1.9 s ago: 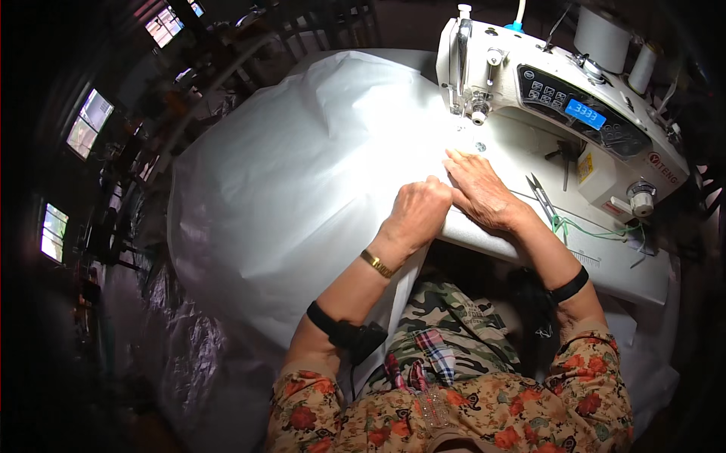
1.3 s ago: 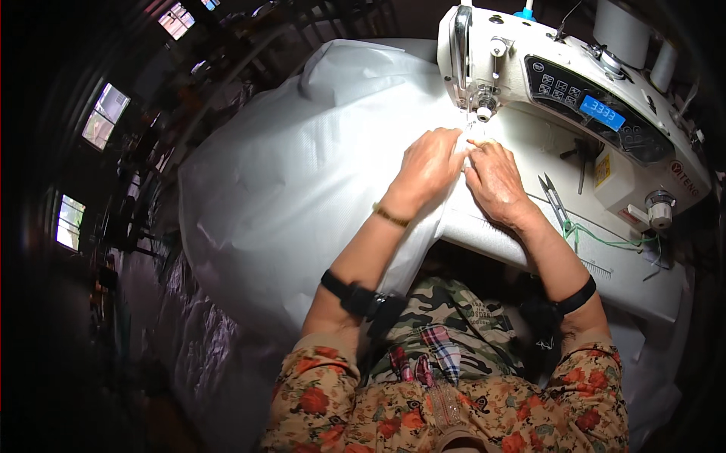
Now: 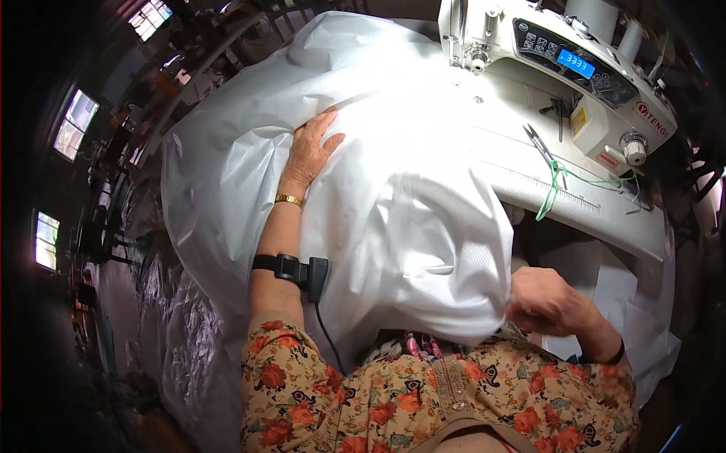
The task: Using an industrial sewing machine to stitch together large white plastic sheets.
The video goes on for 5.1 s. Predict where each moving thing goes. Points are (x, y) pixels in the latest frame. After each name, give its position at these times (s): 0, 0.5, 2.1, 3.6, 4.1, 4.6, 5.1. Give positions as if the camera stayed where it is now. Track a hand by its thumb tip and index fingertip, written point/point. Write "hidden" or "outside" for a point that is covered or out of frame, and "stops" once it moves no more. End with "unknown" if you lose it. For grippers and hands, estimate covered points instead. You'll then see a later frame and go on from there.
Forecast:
large white woven plastic sheet: (346, 176) (352, 195) (316, 228) (347, 224) (335, 223) (315, 260) (300, 262)
left hand: (344, 135)/(335, 112) (370, 174)/(354, 153) (374, 325)/(377, 318) (335, 301)/(339, 300) (322, 294)/(324, 293) (330, 312)/(324, 310) (378, 338)/(371, 336)
right hand: (510, 319)/(513, 312) (474, 265)/(474, 255) (370, 394)/(371, 384) (473, 305)/(470, 296) (440, 292)/(444, 288) outside/(356, 444) (357, 449)/(355, 434)

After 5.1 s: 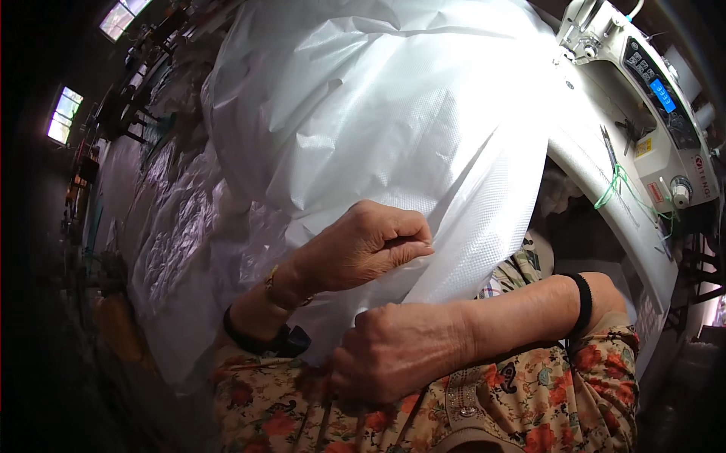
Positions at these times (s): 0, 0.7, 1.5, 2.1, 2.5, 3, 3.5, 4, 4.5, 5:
large white woven plastic sheet: (374, 136) (381, 129) (399, 55) (368, 82) (364, 104) (375, 121) (369, 122) (360, 124) (357, 123) (358, 130)
left hand: (427, 251)/(416, 249) (413, 253)/(418, 264) (427, 159)/(431, 141) (355, 236)/(367, 222) (389, 263)/(395, 252) (393, 255)/(394, 256) (381, 270)/(379, 263) (372, 266)/(371, 253) (383, 256)/(386, 254) (399, 261)/(392, 248)
right hand: (352, 388)/(355, 368) (337, 371)/(340, 360) (387, 177)/(381, 154) (434, 228)/(426, 203) (364, 230)/(355, 229) (421, 245)/(416, 232) (402, 256)/(394, 243) (392, 249)/(388, 238) (390, 240)/(394, 234) (409, 248)/(408, 240)

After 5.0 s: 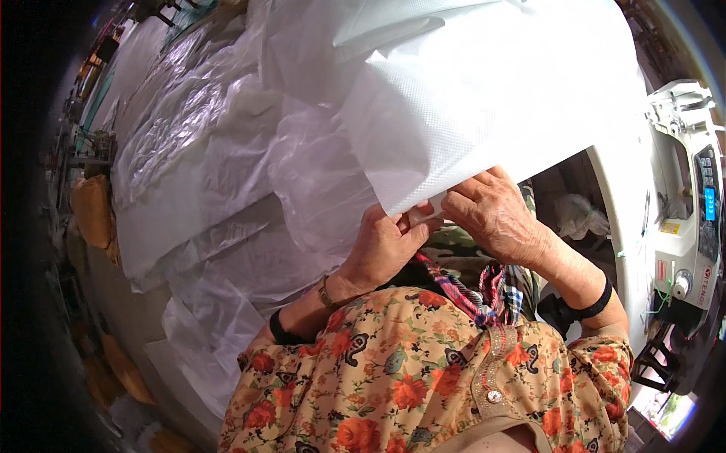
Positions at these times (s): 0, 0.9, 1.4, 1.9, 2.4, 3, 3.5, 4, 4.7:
large white woven plastic sheet: (448, 74) (499, 63) (486, 54) (485, 56) (490, 61) (524, 50) (517, 37) (520, 37) (529, 30)
left hand: (432, 225)/(432, 209) (425, 227)/(443, 204) (440, 214)/(451, 205) (425, 210)/(438, 197) (414, 223)/(430, 207) (452, 249)/(443, 243) (476, 218)/(472, 211) (501, 200)/(497, 196) (509, 222)/(519, 214)
right hand: (451, 216)/(452, 208) (455, 197)/(476, 194) (514, 179)/(541, 175) (554, 152)/(574, 149) (586, 141)/(598, 129) (598, 126)/(612, 134) (605, 125)/(617, 122) (594, 138)/(615, 126) (500, 114)/(501, 103)

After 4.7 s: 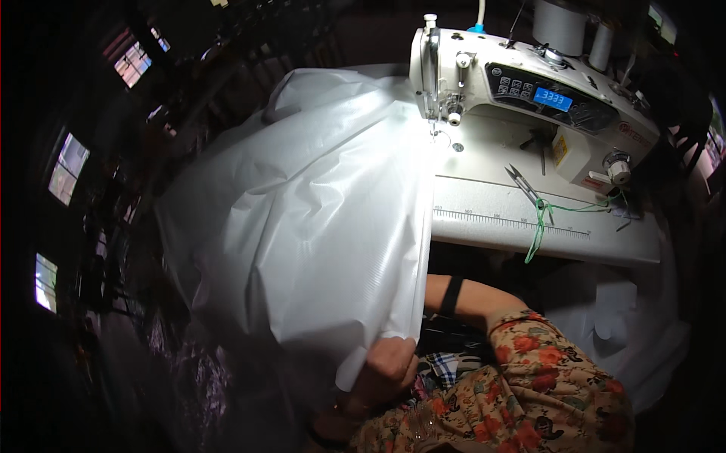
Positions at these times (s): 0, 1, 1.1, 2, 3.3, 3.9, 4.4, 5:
large white woven plastic sheet: (306, 210) (296, 213) (294, 219) (300, 232) (303, 199) (308, 197) (311, 184) (311, 181)
left hand: (414, 356)/(413, 348) (370, 348)/(373, 334) (385, 350)/(384, 344) (402, 346)/(404, 340) (427, 203)/(421, 208) (420, 196)/(416, 197) (418, 176)/(418, 171) (415, 178)/(410, 183)
right hand: (361, 272)/(356, 262) (398, 274)/(410, 275) (374, 259)/(387, 257) (411, 233)/(406, 210) (426, 188)/(435, 163) (438, 168)/(434, 168) stops

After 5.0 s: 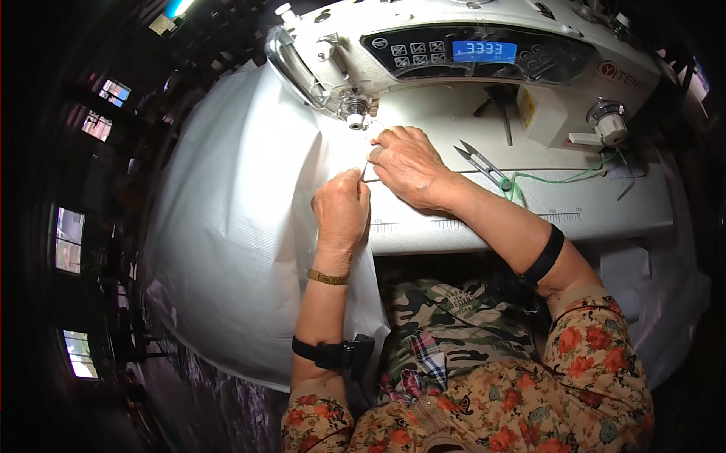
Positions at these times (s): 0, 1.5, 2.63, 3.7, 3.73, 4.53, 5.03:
large white woven plastic sheet: (250, 221) (247, 230) (269, 275) (269, 309) (269, 313) (289, 318) (295, 320)
clear plastic liner film: hidden hidden (343, 312) (299, 352) (297, 364) (306, 328) (316, 330)
left hand: (358, 182)/(354, 188) (359, 180)/(356, 181) (348, 359)/(324, 341) (302, 405)/(297, 386) (316, 411)/(312, 393) (335, 368)/(325, 351) (338, 377)/(338, 366)
right hand: (379, 166)/(374, 159) (369, 122)/(370, 119) (382, 320)/(390, 310) (369, 332)/(382, 333) (367, 333)/(380, 333) (520, 213)/(486, 205) (389, 361)/(399, 360)

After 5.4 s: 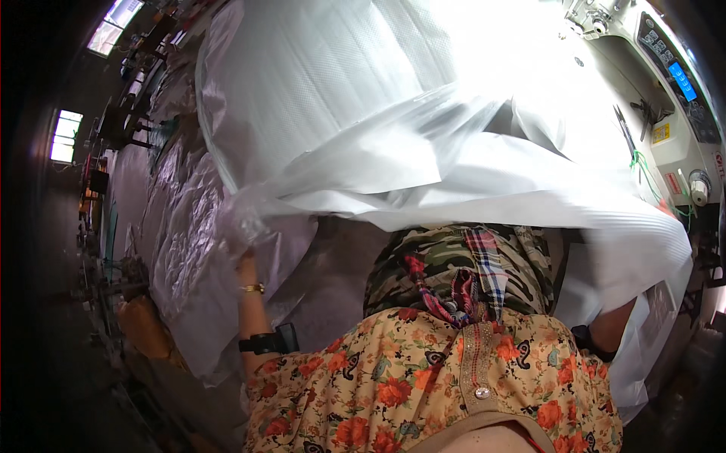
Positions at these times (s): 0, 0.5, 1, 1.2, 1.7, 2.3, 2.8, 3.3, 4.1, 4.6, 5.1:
large white woven plastic sheet: (380, 119) (380, 122) (384, 99) (371, 103) (382, 83) (401, 44) outside outside (386, 38) (375, 54) (382, 61)
clear plastic liner film: (363, 159) (349, 187) (382, 176) (381, 167) (365, 176) (434, 150) (402, 76) (355, 19) (368, 88) (343, 98) (366, 75)
left hand: (243, 234)/(244, 229) (212, 282)/(204, 281) (228, 224)/(223, 216) (331, 218)/(328, 203) (485, 255)/(476, 252) (469, 151)/(477, 136) (478, 120)/(489, 106) (433, 123)/(442, 108) (434, 214)/(439, 195) (349, 273)/(354, 271) (449, 176)/(455, 161)
right hand: (650, 220)/(646, 211) (618, 258)/(622, 229) (501, 238)/(497, 235) (507, 189)/(494, 180) (400, 139)/(379, 137) (507, 121)/(503, 106) (474, 107)/(477, 73) (387, 91)/(403, 48) (493, 157)/(496, 157) (463, 173)/(456, 180) (468, 208)/(460, 218)

